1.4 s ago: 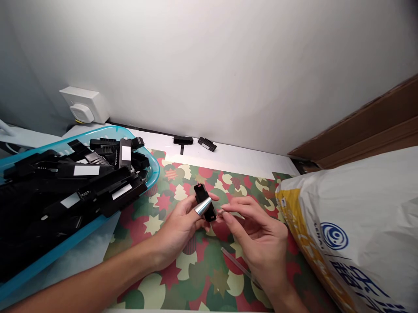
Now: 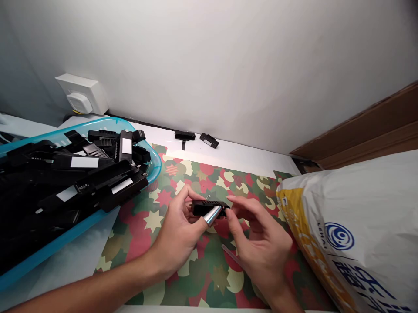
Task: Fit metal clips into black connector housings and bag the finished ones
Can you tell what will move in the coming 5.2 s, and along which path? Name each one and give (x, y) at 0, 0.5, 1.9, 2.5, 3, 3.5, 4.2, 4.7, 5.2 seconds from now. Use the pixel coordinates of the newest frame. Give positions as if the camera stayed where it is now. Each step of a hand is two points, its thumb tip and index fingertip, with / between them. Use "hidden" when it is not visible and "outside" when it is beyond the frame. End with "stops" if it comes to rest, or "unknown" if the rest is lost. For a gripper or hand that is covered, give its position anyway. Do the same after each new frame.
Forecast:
black connector housing: (209, 209) (212, 211) (207, 218) (213, 226) (210, 224) (208, 221) hidden hidden hidden
left hand: (227, 213)/(203, 207) (235, 216)/(207, 205) (208, 236)/(203, 219) (212, 247)/(213, 218) (217, 247)/(213, 225) (218, 234)/(212, 221) (215, 200)/(202, 224) (214, 216)/(207, 236) (203, 215)/(198, 245)
right hand: (229, 211)/(226, 198) (230, 200)/(220, 201) (221, 229)/(213, 205) (230, 229)/(220, 206) (225, 224)/(212, 213) (224, 218)/(220, 196) unknown

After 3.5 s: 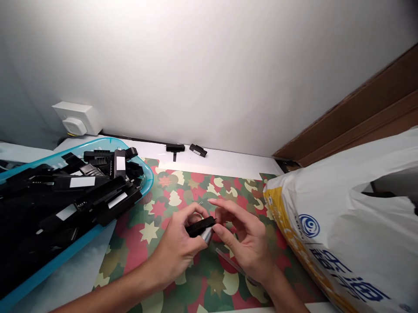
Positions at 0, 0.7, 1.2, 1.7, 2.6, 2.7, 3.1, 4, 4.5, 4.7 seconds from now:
black connector housing with white label: (120, 205) (120, 205) (120, 205) (122, 210) (208, 221) (207, 221) (207, 225) (207, 223) (202, 212) (200, 205)
left hand: (211, 238)/(205, 226) (204, 206)/(196, 230) (206, 221)/(201, 242) (197, 222)/(194, 251) (210, 212)/(213, 225) (211, 213)/(214, 225) (210, 220)/(214, 231) (202, 214)/(204, 232) (207, 207)/(205, 207) (200, 201)/(198, 216)

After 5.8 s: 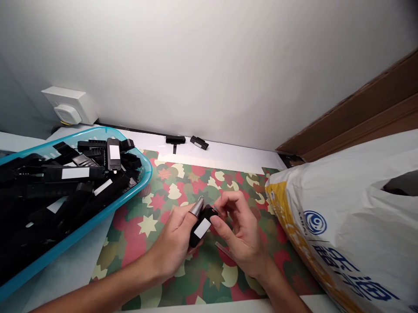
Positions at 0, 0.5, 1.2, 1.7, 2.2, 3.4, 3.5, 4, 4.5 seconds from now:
black connector housing with white label: (203, 226) (203, 236) (201, 233) (201, 231) (201, 234) (197, 224) (196, 222) (196, 223) (194, 218)
left hand: (203, 203)/(201, 227) (202, 209)/(197, 233) (199, 209)/(198, 235) (197, 207)/(199, 234) (206, 211)/(186, 237) (201, 204)/(202, 224) (200, 203)/(200, 228) (201, 203)/(202, 224) (195, 198)/(205, 222)
right hand: (213, 215)/(217, 212) (208, 221)/(232, 233) (208, 218)/(222, 237) (217, 211)/(220, 225) (215, 215)/(209, 224) (200, 249)/(215, 254) (203, 245)/(212, 252) (193, 246)/(201, 245) (210, 225)/(208, 235)

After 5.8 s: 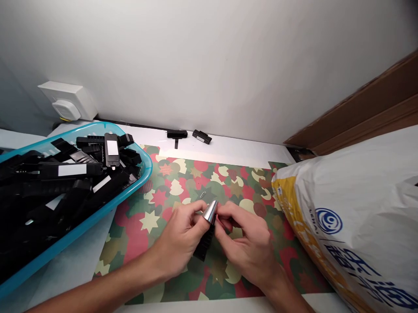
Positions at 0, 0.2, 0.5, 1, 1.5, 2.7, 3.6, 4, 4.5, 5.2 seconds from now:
black connector housing with white label: (205, 238) (203, 233) (202, 214) (205, 203) (207, 205) (211, 203) (202, 214) (203, 217) stops
small metal clip: hidden hidden (224, 201) (217, 204) (218, 203) (225, 211) hidden hidden hidden hidden
left hand: (220, 209)/(223, 232) (216, 205)/(213, 227) (200, 195)/(204, 203) (197, 207)/(214, 198) (196, 209)/(216, 201) (202, 202)/(210, 193) (216, 213)/(216, 202) (214, 218)/(216, 214) (209, 236)/(209, 228) (216, 227)/(216, 226)
right hand: (214, 214)/(213, 225) (216, 212)/(208, 213) (223, 202)/(220, 202) (213, 202)/(214, 210) (215, 202)/(218, 210) (227, 203)/(216, 213) (222, 212)/(213, 206) (218, 216)/(210, 207) (218, 219)/(210, 210) (212, 234)/(209, 220)

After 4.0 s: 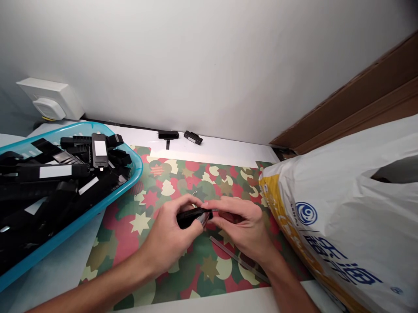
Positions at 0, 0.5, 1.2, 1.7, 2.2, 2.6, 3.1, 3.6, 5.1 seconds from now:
black connector housing with white label: (194, 217) (193, 219) (194, 219) (195, 222) (195, 223) (193, 222) (195, 225) (192, 218) (191, 208)
left hand: (204, 217)/(206, 214) (199, 235)/(200, 227) (206, 226)/(206, 225) (207, 237)/(202, 228) (199, 244)/(199, 231) (199, 244)/(195, 233) (201, 249)/(196, 238) (198, 237)/(201, 227) (194, 213)/(201, 198)
right hand: (209, 215)/(201, 207) (208, 218)/(200, 210) (203, 233)/(199, 219) (203, 239)/(199, 221) (197, 235)/(202, 216) (212, 222)/(213, 225) (209, 227)/(220, 234) (208, 214)/(212, 225) (217, 198)/(215, 187)

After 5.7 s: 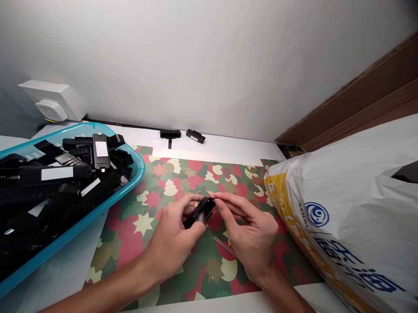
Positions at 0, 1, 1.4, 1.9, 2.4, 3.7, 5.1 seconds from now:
black connector housing with white label: (199, 213) (198, 214) (195, 212) (193, 214) (200, 229) (192, 217) (191, 235)
left hand: (203, 220)/(211, 204) (206, 222)/(209, 206) (207, 207)/(206, 213) (206, 221)/(195, 217) (207, 251)/(195, 230) (206, 227)/(202, 213) (193, 195)/(182, 220)
right hand: (217, 201)/(212, 197) (212, 204)/(210, 197) (209, 210)/(204, 200) (208, 214)/(202, 203) (220, 235)/(219, 234) (211, 217)/(210, 213) (217, 253)/(201, 251)

